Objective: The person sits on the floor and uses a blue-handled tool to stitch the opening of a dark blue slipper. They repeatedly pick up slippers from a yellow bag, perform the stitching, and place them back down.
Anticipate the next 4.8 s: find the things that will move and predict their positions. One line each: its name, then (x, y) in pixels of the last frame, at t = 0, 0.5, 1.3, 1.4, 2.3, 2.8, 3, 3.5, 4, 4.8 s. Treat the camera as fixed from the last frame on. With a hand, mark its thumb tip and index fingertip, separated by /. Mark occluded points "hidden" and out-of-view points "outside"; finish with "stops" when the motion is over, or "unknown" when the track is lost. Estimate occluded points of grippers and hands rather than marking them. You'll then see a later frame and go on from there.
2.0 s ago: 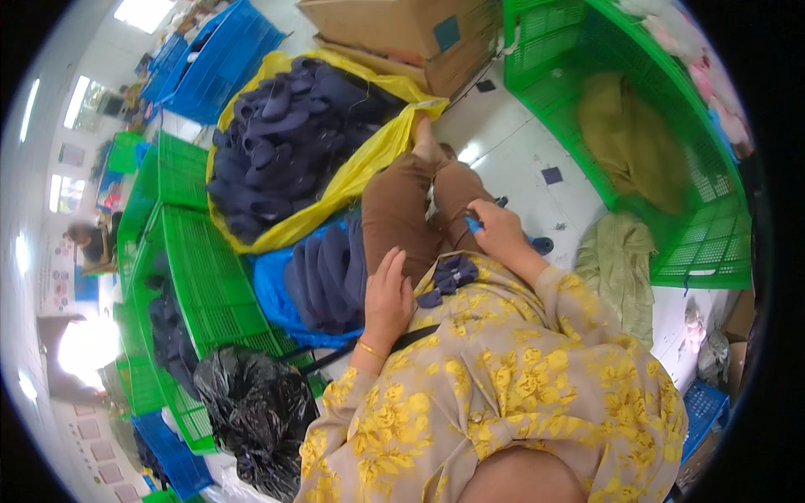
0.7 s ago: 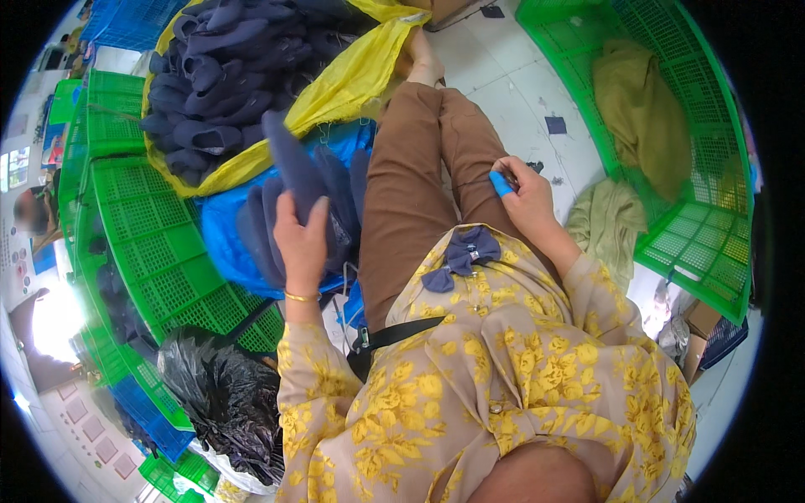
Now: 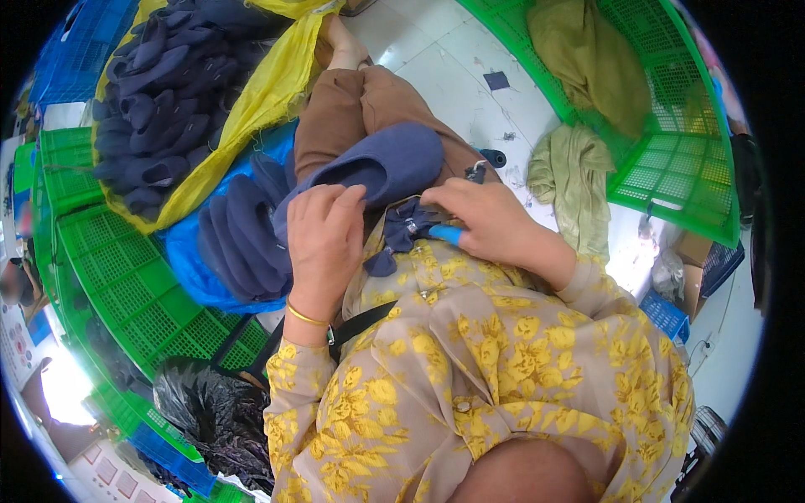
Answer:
dark blue fabric bow: (409, 224) (391, 213) (379, 234) (380, 239) (384, 249) (385, 246) (386, 249) (383, 249) (390, 249) (390, 250)
black thread snips: (466, 166) (443, 228) (450, 226) (448, 230) (442, 243) (439, 237) (437, 234) (444, 244) (440, 240) (428, 253)
left hand: (356, 208)/(361, 190) (378, 221)/(380, 215) (378, 242)/(374, 222) (379, 248)/(375, 229) (385, 254)/(385, 235) (387, 252)/(388, 234) (382, 253)/(386, 236) (378, 252)/(384, 235) (391, 253)/(391, 235) (401, 252)/(404, 239)
right hand: (450, 222)/(435, 206) (439, 224)/(426, 203) (435, 227)/(417, 212) (445, 232)/(414, 219) (451, 245)/(404, 234) (427, 242)/(405, 234) (421, 244)/(407, 233) (445, 249)/(405, 238) (428, 247)/(413, 239) (419, 257)/(407, 236)

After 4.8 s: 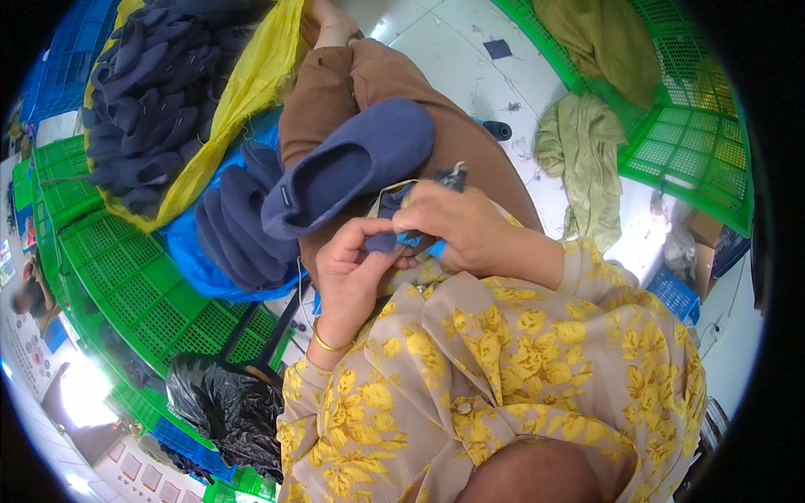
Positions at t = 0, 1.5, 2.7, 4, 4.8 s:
dark blue slipper: (350, 166) (339, 187) (340, 185) (346, 177) (345, 177)
dark blue fabric bow: (385, 240) (384, 163) (386, 169) (378, 190) (375, 190)
black thread snips: (425, 243) (418, 168) (424, 176) (414, 202) (410, 197)
left hand: (396, 243)/(399, 228) (370, 187)/(379, 183) (378, 173)/(380, 191) (372, 192)/(379, 182) (368, 191)/(377, 175)
right hand: (416, 247)/(401, 227) (399, 176)/(401, 166) (405, 184)/(410, 173) (418, 211)/(404, 189) (417, 201)/(396, 182)

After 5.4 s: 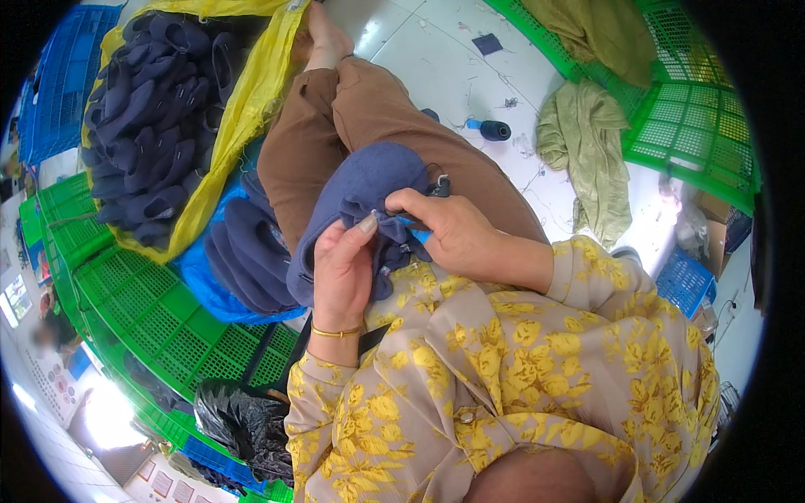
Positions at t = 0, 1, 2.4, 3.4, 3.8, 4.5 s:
dark blue fabric bow: (374, 219) (383, 217) (392, 223) (399, 203) stops
black thread snips: (411, 221) (490, 74) (418, 227) (403, 225) (424, 197) (427, 197)
left hand: (366, 223)/(376, 204) (385, 216)/(387, 221) (392, 229)/(393, 227) (397, 225)/(390, 222) (384, 217)/(386, 221) (385, 218)/(386, 222)
right hand: (418, 225)/(396, 207) (467, 91)/(453, 72) (430, 230)/(422, 225) (422, 222)/(423, 215) (436, 199)/(412, 196) (437, 198)/(409, 193)

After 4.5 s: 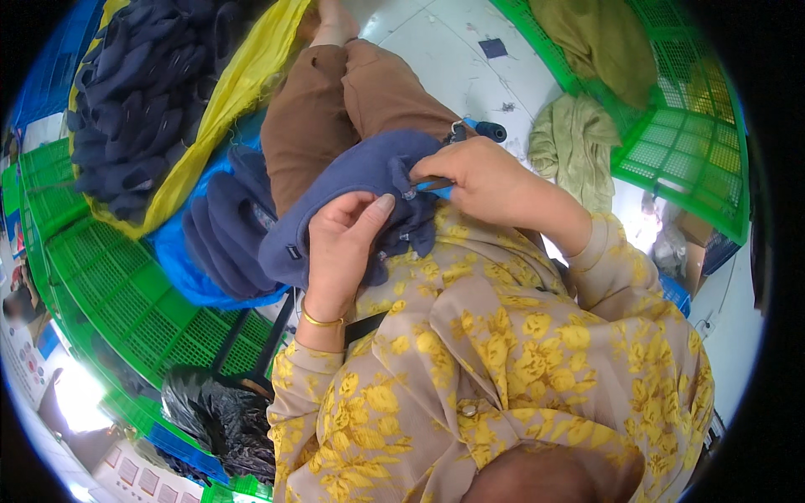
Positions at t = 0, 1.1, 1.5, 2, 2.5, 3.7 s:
dark blue slipper: (337, 194) (339, 190) (333, 192) (323, 197) (323, 211) (279, 187)
dark blue fabric bow: (406, 187) (403, 174) (397, 171) hidden hidden (319, 253)
black thread snips: (434, 185) (422, 174) (407, 180) (391, 215) hidden (355, 225)
left hand: (389, 203)/(389, 207) (390, 193)/(400, 189) (389, 192)/(400, 187) (387, 192)/(396, 184) (391, 204)/(400, 200) (328, 262)/(307, 248)
right hand: (444, 187)/(416, 179) (413, 188)/(422, 162) (402, 191)/(390, 146) (409, 192)/(395, 190) (379, 212)/(348, 214) (359, 234)/(340, 229)

